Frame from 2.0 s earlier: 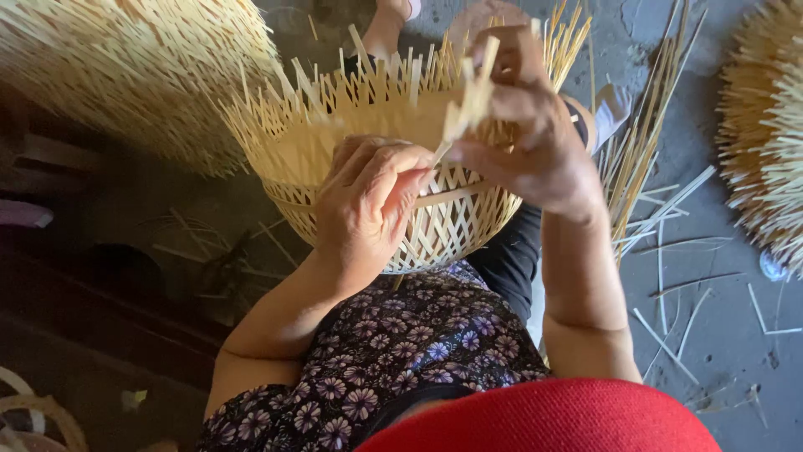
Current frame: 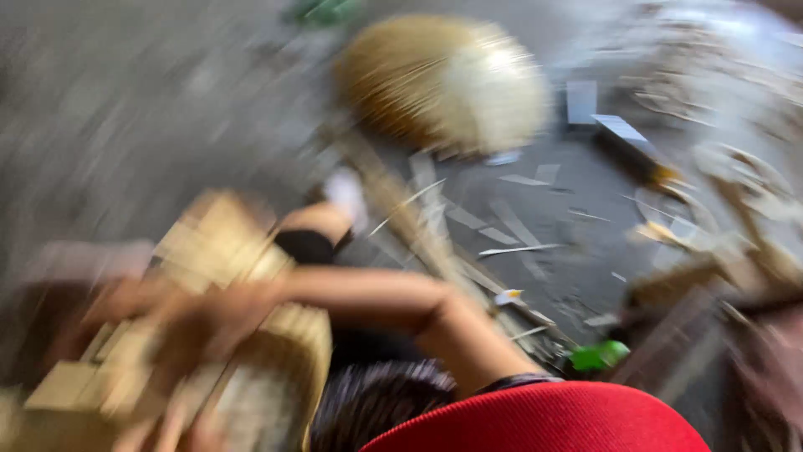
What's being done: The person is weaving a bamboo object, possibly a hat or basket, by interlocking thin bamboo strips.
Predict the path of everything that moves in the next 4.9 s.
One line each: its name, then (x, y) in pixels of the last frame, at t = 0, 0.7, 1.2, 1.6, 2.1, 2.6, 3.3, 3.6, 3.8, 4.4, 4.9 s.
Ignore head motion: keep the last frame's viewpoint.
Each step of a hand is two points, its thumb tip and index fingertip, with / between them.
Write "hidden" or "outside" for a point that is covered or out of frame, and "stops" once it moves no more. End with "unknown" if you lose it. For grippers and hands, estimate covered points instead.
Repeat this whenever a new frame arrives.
partly woven bamboo basket: (207, 339) (159, 356) (166, 351) (142, 382) (156, 364) (157, 368) (177, 350) (176, 353) (169, 356) (154, 367) (169, 348)
right hand: (185, 353)/(127, 322) (167, 335)/(163, 309) (177, 332)/(171, 309) (163, 371)/(99, 370) (162, 348)/(149, 335) (180, 363)/(90, 332) (169, 316)/(74, 197) (170, 317)/(163, 289) (176, 324)/(170, 298) (159, 312)/(142, 296) (258, 328)/(219, 286)

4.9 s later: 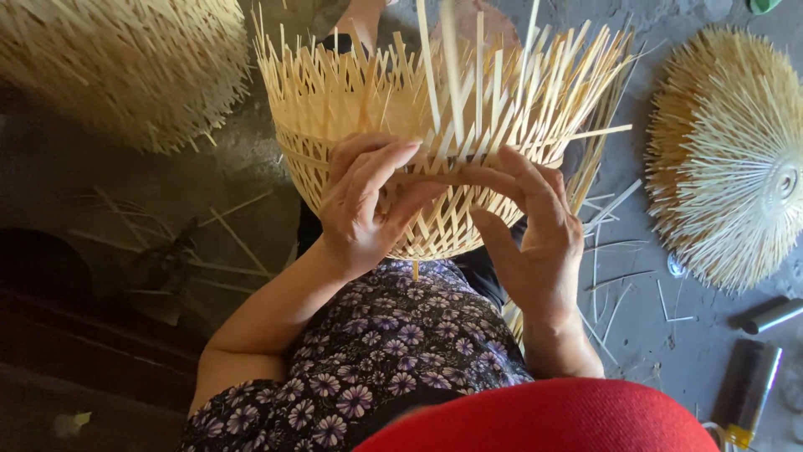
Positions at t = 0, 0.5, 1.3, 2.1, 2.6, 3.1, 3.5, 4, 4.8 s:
partly woven bamboo basket: (424, 148) (427, 144) (431, 141) (431, 143) (444, 148) (436, 150) (437, 147) stops
left hand: (443, 188)/(412, 143) (375, 151)/(358, 135) (284, 120)/(267, 90) (446, 173)/(448, 143) (464, 173)/(457, 167) (462, 186)/(451, 162) (463, 189)/(443, 149) (455, 180)/(454, 153) (470, 181)/(458, 161)
right hand: (479, 203)/(513, 146) (582, 159)/(586, 138) (556, 178)/(582, 131) (542, 155)/(553, 138) (484, 147)/(489, 120) (470, 148)/(481, 111) (465, 153)/(477, 137) (483, 138)/(508, 134) (489, 162)/(516, 158)

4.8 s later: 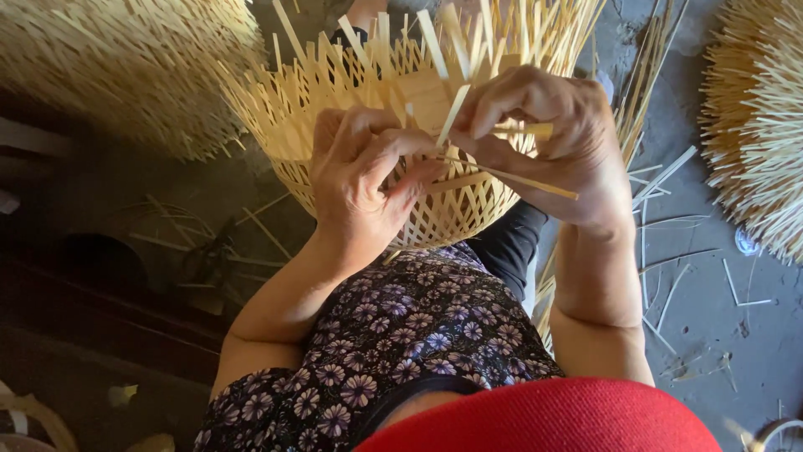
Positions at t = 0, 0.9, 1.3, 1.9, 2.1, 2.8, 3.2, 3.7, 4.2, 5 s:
left hand: (444, 164)/(423, 144) (428, 150)/(414, 142) (411, 144)/(406, 133) (426, 127)/(402, 115) (413, 132)/(400, 115) (409, 134)/(370, 107) (417, 131)/(386, 129) (422, 169)/(410, 177) (423, 164)/(421, 147) (441, 169)/(439, 161)
right hand: (451, 140)/(473, 131) (466, 155)/(479, 151) (486, 131)/(510, 106) (455, 123)/(488, 124) (459, 125)/(491, 123) (463, 118)/(489, 111) (466, 130)/(495, 124) (468, 127)/(498, 120) (485, 129)/(510, 109) (472, 132)/(471, 109)

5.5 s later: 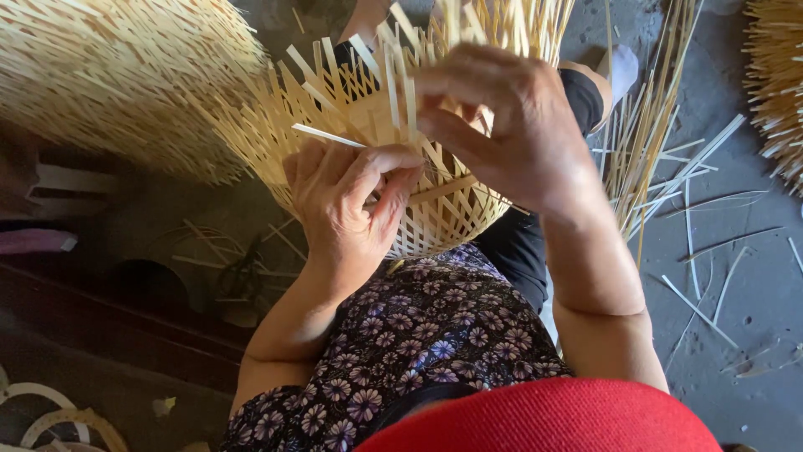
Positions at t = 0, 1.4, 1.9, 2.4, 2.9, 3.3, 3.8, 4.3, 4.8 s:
partly woven bamboo basket: (383, 138) (381, 138) (377, 138) (371, 140) (370, 140) (370, 141) (365, 149) stops
left hand: (419, 166)/(410, 159) (414, 165)/(401, 156) (415, 169)/(404, 148) (413, 169)/(405, 155) (412, 164)/(397, 147) (413, 158)/(396, 150) (403, 154)/(382, 152) (407, 142)/(383, 131) (361, 152)/(339, 134)
right hand: (428, 102)/(428, 97) (431, 133)/(413, 93) (442, 163)/(440, 137) (429, 141)/(419, 119) (435, 106)/(449, 104) (407, 124)/(411, 86) (434, 158)/(446, 158) (426, 124)/(455, 113) (451, 107)/(481, 111)

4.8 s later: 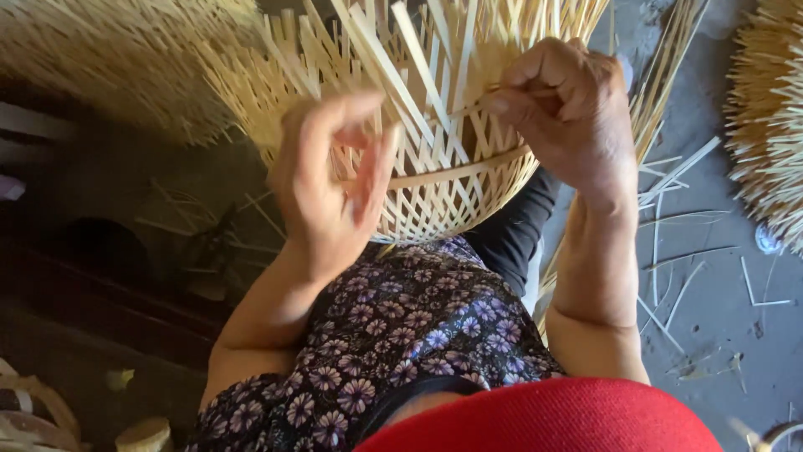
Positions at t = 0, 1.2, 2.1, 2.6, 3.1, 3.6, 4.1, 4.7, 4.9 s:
partly woven bamboo basket: (399, 123) (393, 130) (430, 125) (424, 126) (424, 128) (424, 125) (414, 127) stops
left hand: (397, 128)/(379, 106) (417, 176)/(404, 171) (456, 164)/(457, 150) (446, 161)/(442, 133) (461, 140)/(451, 135) (442, 154)/(435, 145) (449, 146)/(441, 140) (448, 131)/(431, 122) (451, 146)/(449, 125)
right hand: (490, 96)/(519, 103) (485, 101)/(510, 104) (457, 116)/(472, 86) (472, 112)/(500, 111) (474, 130)/(495, 108) (460, 141)/(475, 120) (484, 162)/(496, 150) (490, 119)/(515, 125) (499, 125)/(516, 119)

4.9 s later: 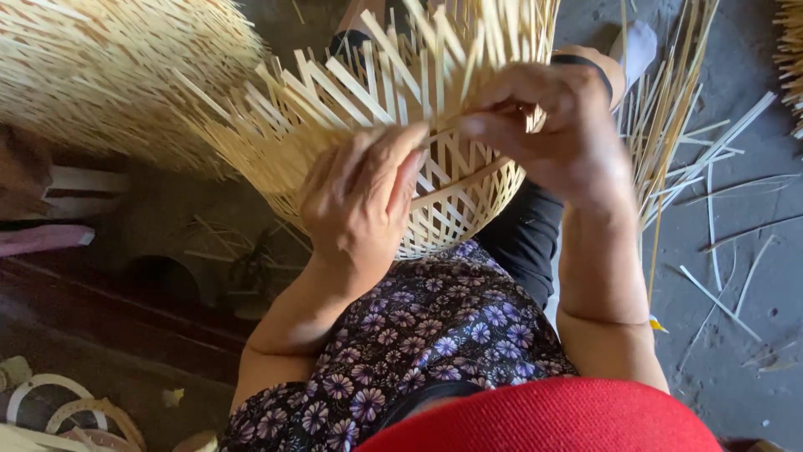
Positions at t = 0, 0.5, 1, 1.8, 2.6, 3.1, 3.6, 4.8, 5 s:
left hand: (419, 149)/(408, 131) (426, 147)/(413, 127) (434, 148)/(422, 140) (425, 141)/(412, 139) (412, 128)/(397, 120) (214, 185)/(193, 161) (221, 143)/(223, 130) (389, 139)/(359, 116) (395, 125)/(375, 87)
right hand: (466, 120)/(482, 112) (469, 120)/(473, 97) (453, 125)/(432, 90) (447, 154)/(452, 145) (471, 110)/(500, 104) (555, 64)/(543, 15) (552, 70)/(550, 10) (440, 89)/(475, 106) (447, 94)/(479, 112)

